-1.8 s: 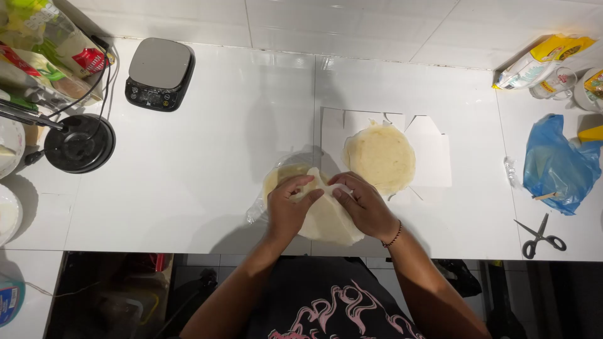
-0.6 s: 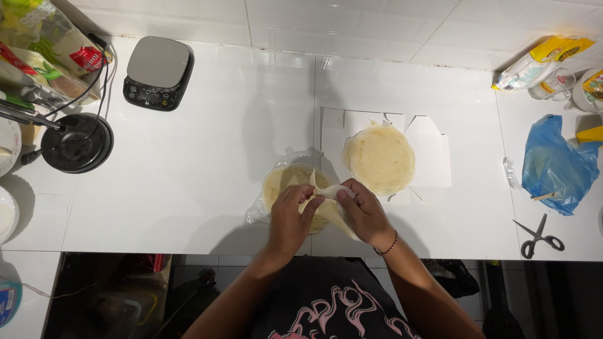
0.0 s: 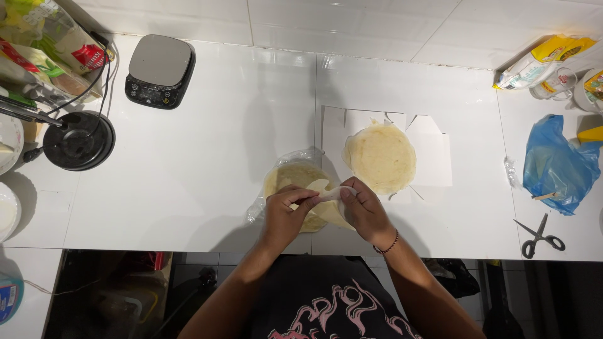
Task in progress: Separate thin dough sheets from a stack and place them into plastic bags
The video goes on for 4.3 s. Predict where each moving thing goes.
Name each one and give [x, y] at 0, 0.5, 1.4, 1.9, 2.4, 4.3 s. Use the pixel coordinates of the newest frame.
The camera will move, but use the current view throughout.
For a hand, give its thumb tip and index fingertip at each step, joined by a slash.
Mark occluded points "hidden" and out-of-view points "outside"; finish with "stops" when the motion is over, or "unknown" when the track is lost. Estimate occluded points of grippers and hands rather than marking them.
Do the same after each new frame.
thin pale dough sheet: [327, 205] [328, 211] [328, 216] [327, 219] [326, 214] [345, 185]
left hand: [320, 196]/[319, 192] [319, 196]/[318, 194] [321, 201]/[320, 193] [320, 200]/[320, 196] [313, 195]/[315, 199] [348, 168]/[345, 167]
right hand: [346, 189]/[337, 197] [335, 198]/[336, 190] [330, 200]/[324, 198] [327, 198]/[323, 200] [338, 196]/[332, 198] [370, 181]/[366, 195]

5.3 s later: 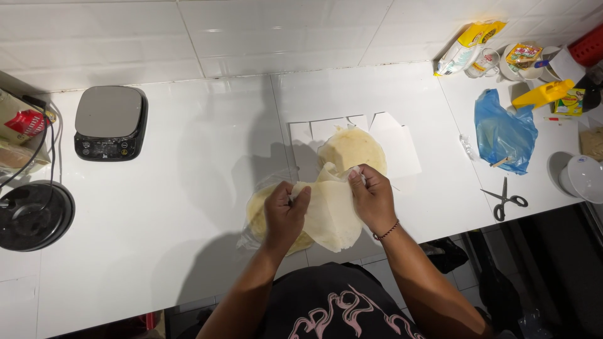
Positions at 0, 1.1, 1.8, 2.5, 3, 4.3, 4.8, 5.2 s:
thin pale dough sheet: [325, 215] [319, 203] [305, 197] [297, 204] [246, 201] [385, 144] [366, 158] [366, 158]
thin pale dough sheet: [341, 179] [351, 181] [357, 195] [380, 189] [430, 179] hidden hidden hidden
stack of round dough sheets: [269, 215] [269, 215] [269, 215] [269, 215] [269, 215] [269, 215] [293, 213] [289, 219]
clear plastic bag: [256, 200] [256, 200] [256, 200] [256, 200] [256, 200] [256, 200] [256, 200] [275, 185]
left hand: [306, 188]/[302, 202] [311, 211]/[311, 204] [309, 184]/[307, 190] [284, 193]/[281, 195] [254, 200]/[252, 199] [349, 157]/[331, 141] [270, 218]/[244, 211] [260, 216]/[255, 210]
right hand: [354, 170]/[347, 179] [371, 169]/[357, 174] [383, 182]/[372, 187] [403, 166]/[400, 176] [434, 149]/[427, 154] [390, 154]/[404, 139] [386, 194]/[395, 184] [319, 216]/[318, 205]

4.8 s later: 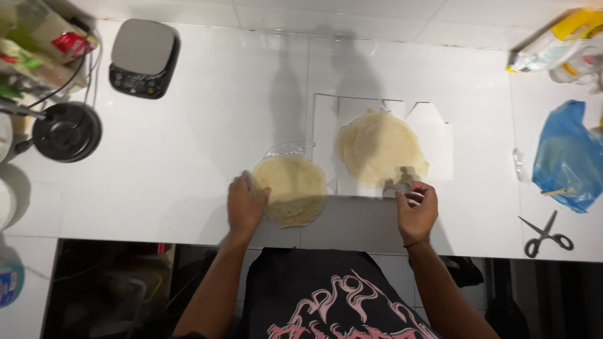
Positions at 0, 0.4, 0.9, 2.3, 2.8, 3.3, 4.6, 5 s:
stack of round dough sheets: [289, 190] [287, 193] [296, 183] [331, 231] [366, 206] [334, 198] [331, 181] [341, 180]
clear plastic bag: [283, 153] [265, 158] [255, 190] [245, 188] stops
left hand: [270, 188]/[247, 175] [260, 184]/[257, 177] [265, 195]/[267, 182] [282, 246]/[318, 215] [323, 205]/[324, 196] [340, 206]/[347, 219] [324, 192]/[323, 200] [310, 185]/[310, 192]
right hand: [398, 194]/[411, 187] [318, 199]/[320, 188] [262, 208]/[273, 192] [386, 206]/[387, 154] [383, 200]/[378, 200] [356, 206]/[352, 205] [354, 168]/[368, 191] [385, 159]/[398, 186]

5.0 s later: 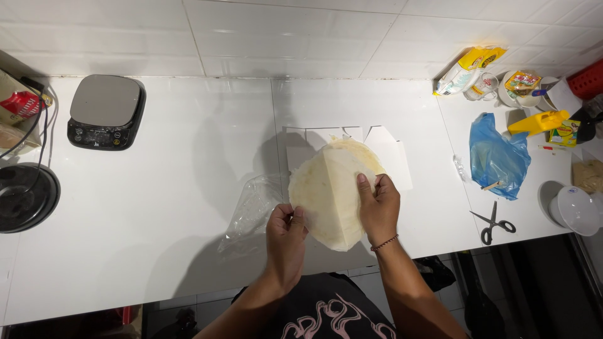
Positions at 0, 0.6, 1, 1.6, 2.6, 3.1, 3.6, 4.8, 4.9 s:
stack of round dough sheets: [326, 200] [308, 199] [303, 206] [283, 217] [295, 224] [301, 226] [297, 225] [302, 214] [304, 215]
thin pale dough sheet: [347, 193] [360, 196] [361, 198] [336, 217] hidden hidden hidden hidden hidden
left hand: [299, 208]/[300, 215] [270, 213]/[273, 223] [262, 214]/[264, 224] [224, 235]/[280, 187] [293, 292]/[302, 301] [300, 269]/[305, 286] [319, 232]/[317, 220] [308, 215]/[303, 198] [308, 214]/[305, 200]
right hand: [361, 175]/[376, 197] [383, 175]/[386, 191] [388, 173]/[386, 187] [364, 191]/[363, 195] [327, 240]/[328, 236] [343, 243]/[341, 246] [325, 237]/[333, 235] [338, 237]/[332, 238] [339, 238]/[335, 241]

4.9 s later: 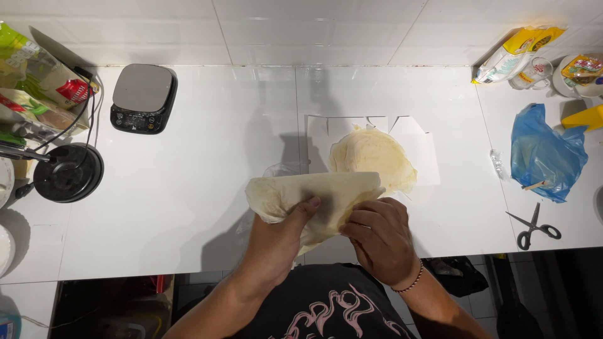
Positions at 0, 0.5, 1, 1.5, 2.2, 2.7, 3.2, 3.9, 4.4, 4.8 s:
stack of round dough sheets: [314, 201] [306, 181] [293, 190] [283, 183] [241, 183] [307, 202] [338, 197] [358, 198] [321, 195] [335, 190]
thin pale dough sheet: hidden hidden [329, 186] [342, 205] [393, 158] [372, 160] stops
left hand: [317, 200]/[316, 186] [314, 201]/[313, 174] [302, 210]/[309, 208] [275, 193]/[273, 182] [242, 193]/[231, 187] [288, 215]/[302, 194] [311, 216]/[307, 187] [311, 188]/[285, 182] [286, 211]/[332, 203] [325, 243]/[326, 187]
right hand: [348, 227]/[344, 229] [371, 186]/[327, 176] [315, 194]/[308, 179] [343, 195]/[336, 203] [418, 170]/[393, 167] [391, 183]/[372, 167] [384, 194]/[383, 189] [418, 222]/[413, 223] [327, 281]/[331, 262] [356, 239]/[352, 202]

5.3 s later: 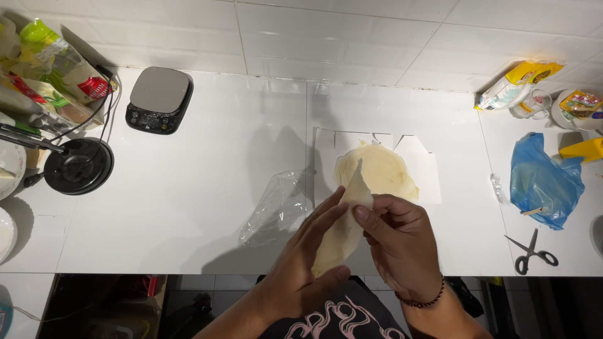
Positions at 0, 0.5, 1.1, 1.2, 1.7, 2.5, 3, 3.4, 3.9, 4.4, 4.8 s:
stack of round dough sheets: [345, 218] [337, 219] [327, 219] [330, 217] [344, 218] [375, 243] [375, 239] [345, 193] [344, 218] [336, 211] [342, 219]
left hand: [348, 268]/[347, 205] [342, 232]/[339, 207] [301, 200]/[321, 201] [302, 197]/[323, 195] [302, 220]/[306, 187] [345, 223]/[345, 227] [346, 220]/[337, 232] [350, 214]/[345, 213] [343, 225]/[343, 218] [350, 246]/[344, 237] [340, 239]/[343, 239]
right hand: [360, 211]/[359, 205] [364, 219]/[358, 214] [368, 201]/[400, 161] [380, 199]/[360, 178] [387, 213]/[382, 208] [411, 226]/[403, 216] [410, 218]/[405, 210] [373, 213]/[367, 200] [359, 224]/[356, 211] [356, 233]/[355, 219] [355, 233]/[354, 221]

